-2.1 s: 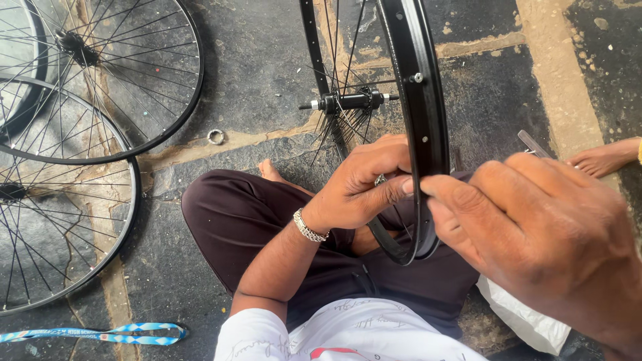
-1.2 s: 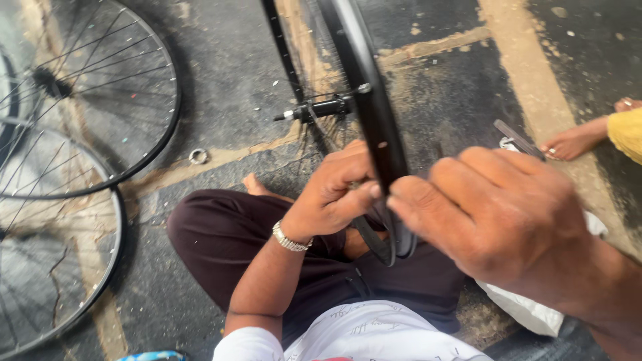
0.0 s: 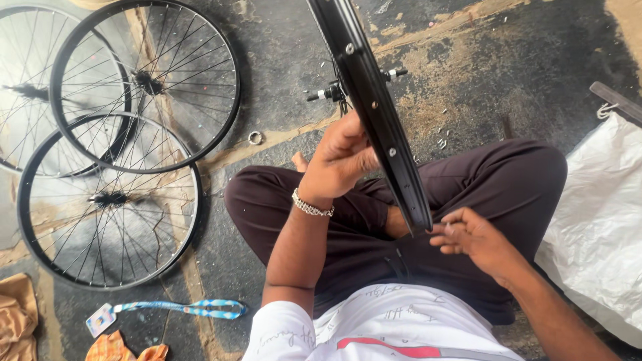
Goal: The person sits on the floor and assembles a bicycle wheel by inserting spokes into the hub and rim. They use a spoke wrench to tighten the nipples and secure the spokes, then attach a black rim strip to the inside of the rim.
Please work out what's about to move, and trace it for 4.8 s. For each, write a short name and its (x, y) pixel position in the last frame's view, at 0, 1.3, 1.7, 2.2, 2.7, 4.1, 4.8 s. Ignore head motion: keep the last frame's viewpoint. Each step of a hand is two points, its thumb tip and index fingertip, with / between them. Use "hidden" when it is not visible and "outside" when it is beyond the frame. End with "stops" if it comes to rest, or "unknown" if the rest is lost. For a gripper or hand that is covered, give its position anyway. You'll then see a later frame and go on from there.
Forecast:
partly laced black bicycle wheel: (361, 92) (366, 81) (374, 77) (369, 80) (369, 81) (368, 78) (358, 56)
small silver spoke nipple: hidden (445, 186) (430, 179) (416, 178) hidden hidden hidden
left hand: (378, 156)/(390, 136) (399, 164)/(415, 163) (405, 163)/(418, 161) (404, 163)/(416, 157) (405, 163)/(417, 160) (386, 160)/(383, 157) (359, 177)/(371, 154)
right hand: (448, 226)/(440, 225) (445, 189)/(446, 180) (429, 187)/(441, 181) (415, 188)/(430, 181) (416, 187)/(427, 180) (409, 179)/(413, 166) (401, 206)/(406, 192)

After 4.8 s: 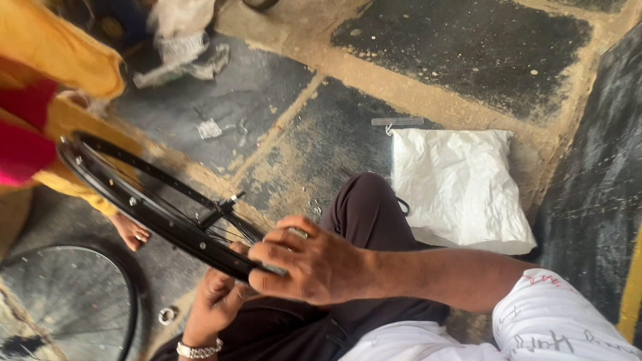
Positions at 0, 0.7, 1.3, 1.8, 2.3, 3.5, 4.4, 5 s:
partly laced black bicycle wheel: (191, 211) (198, 211) (207, 217) (199, 222) (196, 223) (209, 216) (204, 217) (182, 224)
left hand: (253, 285)/(250, 262) (258, 286)/(253, 284) (267, 264)/(268, 250) (267, 270)/(264, 253) (267, 269)/(265, 253) (268, 272)/(268, 254) (263, 273)/(263, 258) (250, 252)/(231, 240)
right hand: (260, 289)/(258, 276) (268, 295)/(267, 281) (276, 270)/(274, 263) (272, 270)/(272, 260) (269, 271)/(263, 263) (309, 295)/(306, 274) (305, 293)/(301, 278) (294, 284)/(286, 272)

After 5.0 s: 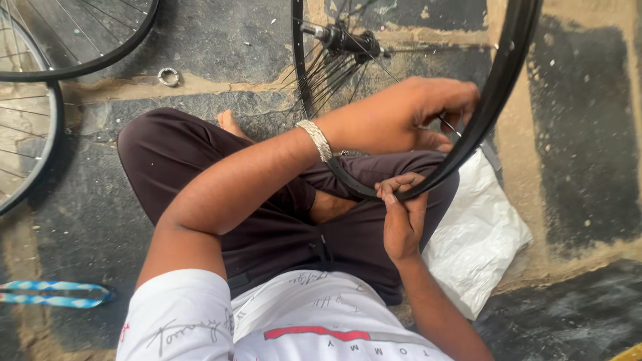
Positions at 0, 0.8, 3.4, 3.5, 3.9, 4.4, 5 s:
partly laced black bicycle wheel: (391, 48) (381, 66) (351, 9) (346, 9) (338, 2) outside (349, 11)
left hand: (453, 149)/(460, 123) (460, 118)/(463, 109) unknown
right hand: (388, 197)/(395, 183) (404, 182)/(407, 181) (398, 126)/(403, 121) (395, 124)/(400, 119) (384, 117)/(392, 110) (378, 123)/(389, 116) (378, 137)/(388, 130)

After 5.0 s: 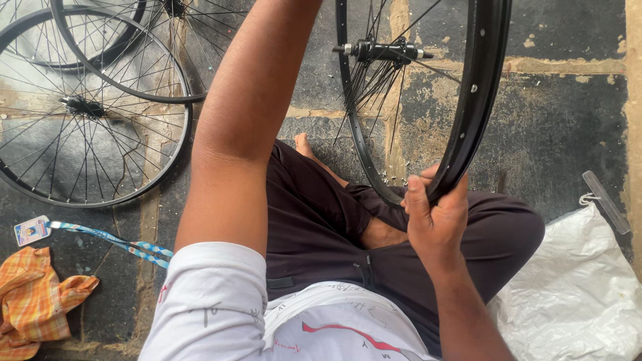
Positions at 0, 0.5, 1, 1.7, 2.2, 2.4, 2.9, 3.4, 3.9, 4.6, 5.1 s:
partly laced black bicycle wheel: (406, 52) (424, 79) (409, 88) (422, 87) (420, 86) (421, 87) (408, 127) (403, 117) (416, 86) (404, 87) (395, 89)
thin metal spoke: hidden hidden hidden (385, 116) (385, 125) (386, 123) (393, 125) (404, 128) (397, 124) (387, 119) (379, 120)
left hand: (376, 18)/(361, 5) (373, 50)/(356, 36) (358, 84)/(344, 81) (375, 117)/(384, 123) (361, 74)/(366, 66) (365, 83)/(368, 77) (418, 203)/(401, 162) (392, 178)/(386, 175) (398, 190)/(395, 182) (388, 203)/(397, 185) (380, 201)/(390, 181)
right hand: (413, 181)/(426, 174) (422, 170)/(436, 164) (405, 188)/(421, 178) (397, 203)/(391, 194) (398, 200)/(394, 194) (401, 198)/(397, 192) (384, 210)/(386, 205) (452, 185)/(457, 174) (448, 182)/(456, 172) (442, 175)/(449, 169) (473, 173)/(470, 175)

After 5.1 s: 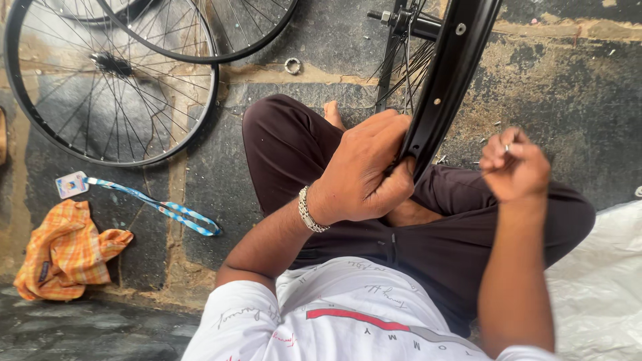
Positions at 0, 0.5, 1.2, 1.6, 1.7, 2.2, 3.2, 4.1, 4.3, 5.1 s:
partly laced black bicycle wheel: (431, 32) (412, 46) (402, 47) (397, 42) (396, 41) (416, 34) (434, 34) (437, 38) (436, 39) (428, 39)
small silver spoke nipple: (508, 148) (447, 189) (439, 150) hidden hidden hidden hidden hidden hidden hidden
thin metal spoke: (408, 72) (393, 75) (383, 68) (376, 64) (375, 63) hidden hidden hidden hidden hidden
left hand: (403, 167)/(416, 144) (400, 158)/(410, 133) (411, 146)/(407, 127) (412, 146)/(415, 125) (413, 146)/(417, 122) (406, 141)/(414, 124) (394, 140)/(421, 115) (400, 135)/(406, 127) (395, 132)/(402, 125) (393, 136)/(408, 123)
right hand: (510, 146)/(506, 148) (448, 176)/(443, 171) (438, 159)/(452, 157) (411, 143)/(417, 139) (411, 144)/(416, 141) (404, 144)/(413, 135) (415, 145)/(418, 155) (413, 167)/(421, 159) (411, 164)/(416, 157) (399, 156)/(424, 117)

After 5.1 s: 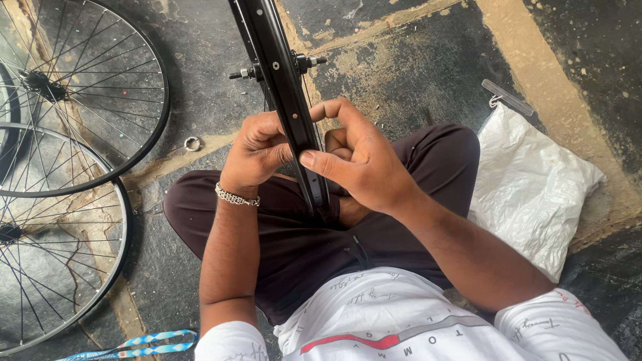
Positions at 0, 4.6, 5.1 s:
partly laced black bicycle wheel: (279, 70) (267, 57) (249, 55)
right hand: (307, 157)/(308, 123) (332, 174)/(342, 169) (334, 162)/(340, 152)

